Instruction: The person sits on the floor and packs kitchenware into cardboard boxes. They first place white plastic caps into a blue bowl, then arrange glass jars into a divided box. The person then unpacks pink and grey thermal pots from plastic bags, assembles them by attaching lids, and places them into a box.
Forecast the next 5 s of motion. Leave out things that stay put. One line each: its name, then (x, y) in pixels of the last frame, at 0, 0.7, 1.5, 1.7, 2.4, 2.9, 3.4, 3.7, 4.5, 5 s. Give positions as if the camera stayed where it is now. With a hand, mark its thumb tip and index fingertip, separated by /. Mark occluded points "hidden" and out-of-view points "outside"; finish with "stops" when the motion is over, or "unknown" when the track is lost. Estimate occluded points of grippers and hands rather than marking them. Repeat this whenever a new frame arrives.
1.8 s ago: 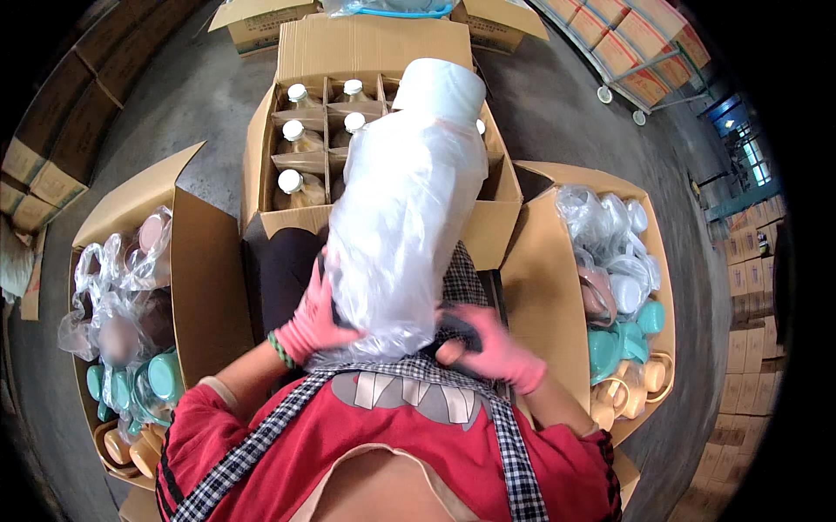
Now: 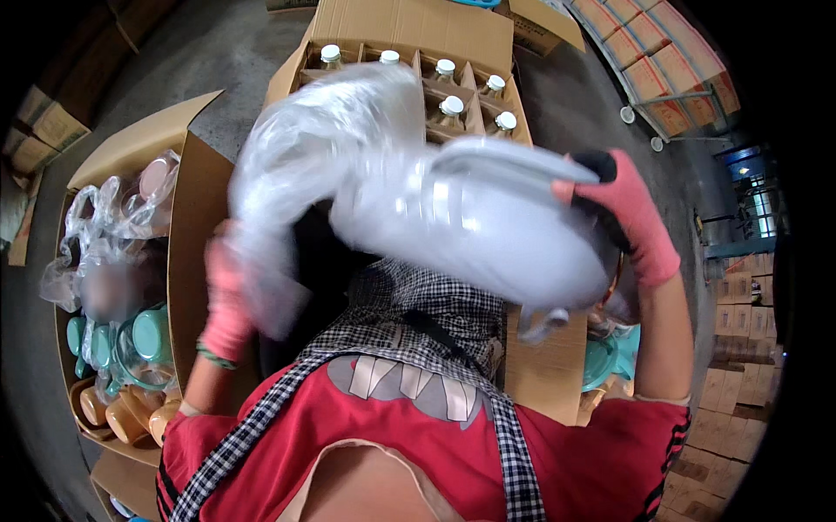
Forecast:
grey thermal pot body: (490, 228) (371, 202) (415, 207) (404, 202) (384, 224) (402, 228) (388, 209) stops
round grey screw-on pot base: hidden (385, 94) (430, 136) (423, 128) (394, 122) (413, 119) (420, 95) (404, 93) (274, 49) (291, 98)
clear plastic bag: (307, 163) (358, 325) (336, 306) stops
left hand: (262, 279)/(260, 254) (328, 325)/(329, 303) (385, 116)/(380, 120) (360, 100)/(366, 115) (357, 119)/(344, 84) (381, 127)/(362, 92) (403, 185)/(385, 91) (395, 187)/(349, 109) (263, 90)/(271, 75) (278, 130)/(289, 116)
right hand: (559, 181)/(569, 171) (397, 294)/(409, 275) (410, 312)/(416, 295) (439, 263)/(437, 252) (476, 119)/(449, 114) (469, 107)/(445, 106) (538, 72)/(468, 50) (400, 168)/(464, 74) (474, 87)/(470, 91) (447, 162)/(456, 151)

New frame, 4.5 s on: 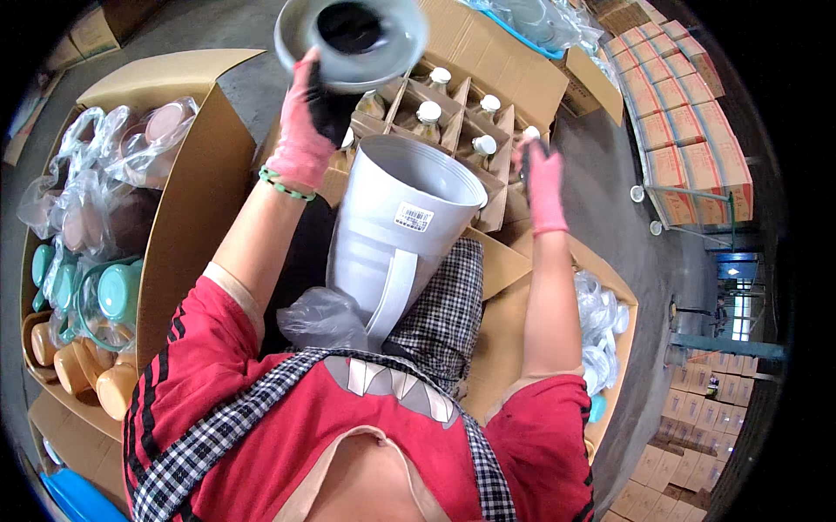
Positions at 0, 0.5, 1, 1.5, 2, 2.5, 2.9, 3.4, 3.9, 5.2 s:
grey thermal pot body: (396, 235) (396, 235) (396, 235) (396, 235) (395, 235) (391, 250) (388, 257) (393, 242) stops
round grey screw-on pot base: (350, 31) (337, 86) (311, 91) (247, 67) (300, 120) (286, 168) (268, 183) (450, 146) (433, 154) (434, 157)
silver glass vacuum liner: hidden hidden (559, 172) (432, 55) (443, 121) (412, 175) (399, 185) (424, 181) hidden hidden
left hand: (322, 71)/(333, 57) (313, 115)/(327, 103) (302, 101)/(323, 88) (333, 34)/(360, 34) (357, 120)/(372, 112) (347, 152)/(364, 136) (349, 161)/(369, 130) (416, 146)/(420, 76) (413, 177)/(404, 129) (408, 128)/(400, 120)
right hand: (521, 141)/(513, 142) (460, 198)/(472, 188) (645, 162)/(648, 164) (495, 145)/(496, 115) (493, 134)/(510, 114) (451, 205)/(430, 151) (416, 198)/(431, 171) (531, 120)/(482, 116) (491, 133)/(456, 137) (492, 155)/(465, 152)

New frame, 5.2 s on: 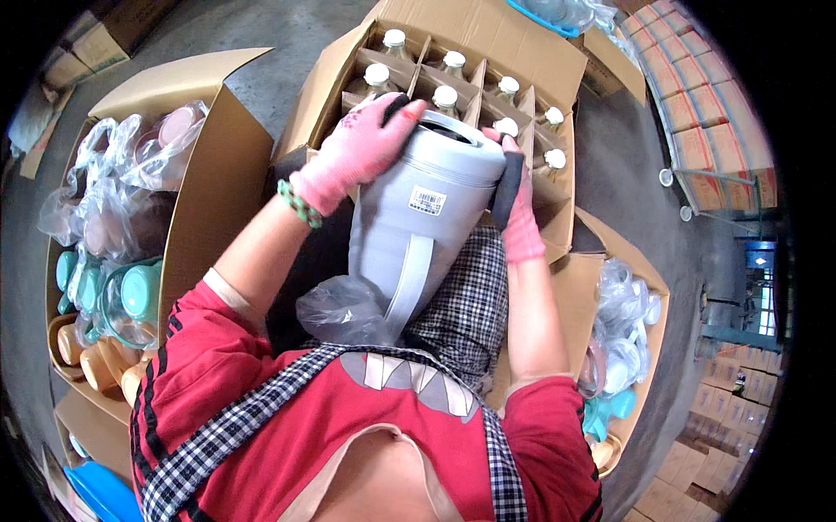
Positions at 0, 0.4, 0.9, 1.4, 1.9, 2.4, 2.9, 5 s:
grey thermal pot body: (418, 228) (412, 220) (417, 224) (400, 217) (425, 241) (391, 235) (419, 248) (450, 256)
round grey screw-on pot base: (448, 141) (438, 136) (446, 136) (415, 132) (462, 165) (414, 164) (463, 185) (536, 211)
clear plastic bag: (342, 312) (342, 312) (342, 312) (342, 312) (342, 312) (342, 312) (342, 312) (381, 317)
left hand: (416, 112)/(408, 104) (398, 91)/(412, 101) (393, 94)/(402, 99) (368, 94)/(387, 107) (404, 123)/(411, 114) (357, 115)/(375, 115) (419, 172)/(418, 135) (387, 308)/(385, 263)
right hand: (509, 135)/(481, 134) (515, 122)/(470, 129) (534, 127)/(497, 123) (501, 130)/(468, 120) (526, 123)/(481, 118) (490, 149)/(464, 141) (531, 146)/(491, 138) (484, 307)/(444, 316)

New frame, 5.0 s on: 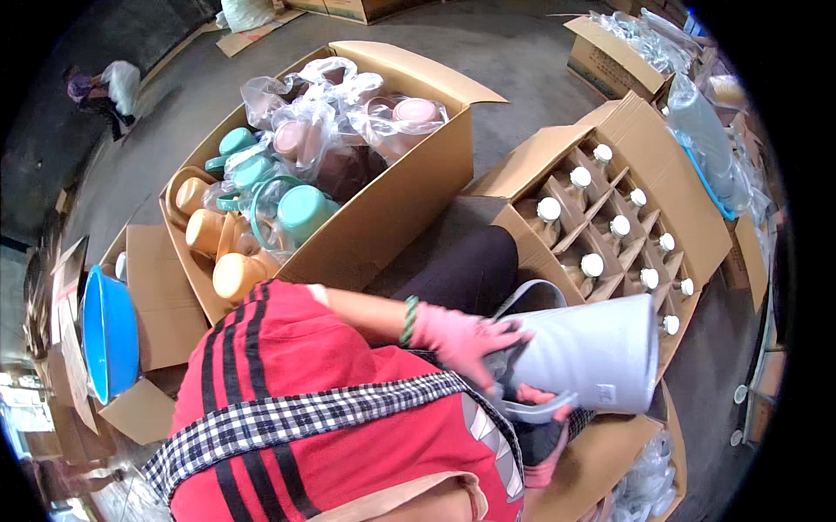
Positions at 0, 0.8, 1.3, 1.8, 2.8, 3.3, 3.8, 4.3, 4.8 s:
grey thermal pot body: (568, 355) (561, 312) (581, 331) (573, 314) (584, 330) stops
round grey screw-on pot base: (649, 352) (616, 268) hidden hidden hidden (635, 269) stops
clear plastic bag: (496, 365) (419, 80) (634, 261) (645, 273) (588, 268) (570, 258) (647, 141) (638, 209) (615, 268)
left hand: (501, 363)/(521, 329) (344, 106)/(336, 84) (510, 365)/(540, 331) (556, 183)/(572, 156) (498, 341)/(533, 280) (581, 173)/(582, 145) unknown
right hand: (571, 406)/(536, 397) (550, 375)/(533, 389) (622, 350)/(631, 331) (527, 387)/(547, 350) (581, 287)/(596, 284) (504, 402)/(509, 367) (721, 219)/(718, 178) (642, 360)/(646, 348) (549, 417)/(562, 392)

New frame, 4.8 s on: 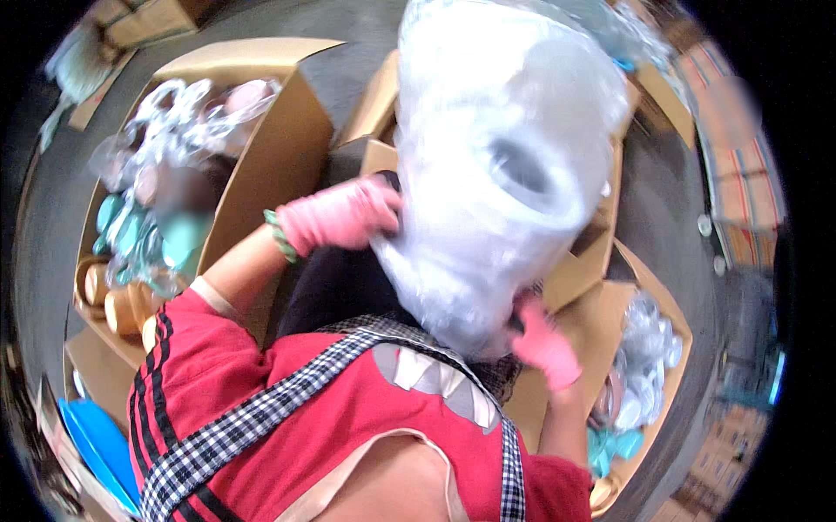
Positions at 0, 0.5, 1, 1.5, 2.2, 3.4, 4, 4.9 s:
grey thermal pot body: (483, 248) (475, 247) (500, 289) (489, 266) (197, 232) (208, 178) (200, 192) (206, 178)
clear plastic bag: (503, 157) (524, 110) (544, 157) (495, 192) (330, 125) (186, 158) (234, 195) (229, 158)
left hand: (372, 235)/(378, 232) (405, 273)/(404, 262) (457, 309)/(466, 221) (415, 343)/(442, 300) (474, 485)/(548, 329) (176, 150)/(172, 139) (215, 186)/(224, 167) (226, 198)/(212, 182)
right hand: (506, 329)/(508, 299) (537, 298)/(544, 277) (596, 322)/(604, 303) (571, 292)/(575, 277) (533, 270)/(535, 250) (254, 149)/(245, 146) (256, 207)/(241, 186) (536, 243)/(539, 238)

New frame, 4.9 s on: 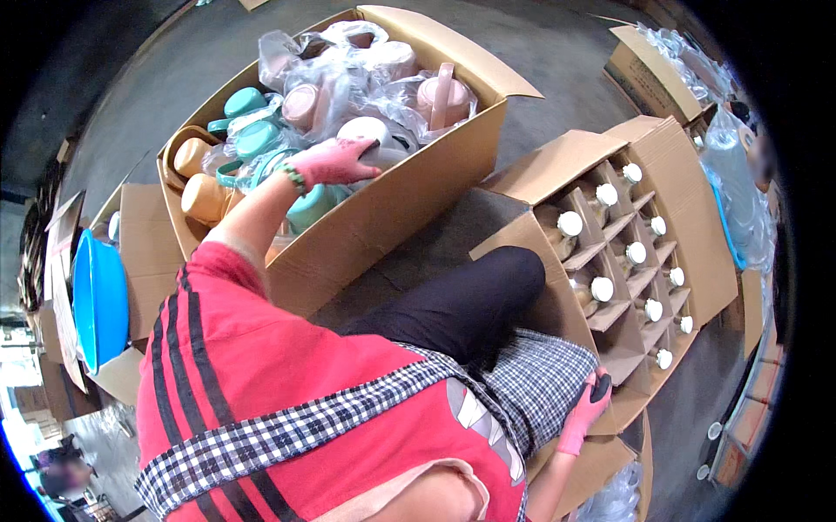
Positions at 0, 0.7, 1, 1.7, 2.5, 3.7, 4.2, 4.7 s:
pink thermal pot: (304, 108) (308, 88) (373, 27) (614, 328) (573, 322) (584, 351) (540, 427) (671, 346)
clear plastic bag: (329, 102) (309, 95) (353, 41) (646, 306) (491, 383) (556, 266) (508, 340) (491, 334)
left hand: (375, 171)/(368, 146) (302, 74)/(304, 72) unknown
right hand: (594, 375)/(597, 371) (591, 368)/(595, 368) (580, 297)/(613, 280) (626, 322)/(641, 317) (560, 374)/(572, 359) (624, 514)/(623, 496) (557, 449)/(603, 422) (654, 440)/(671, 427)

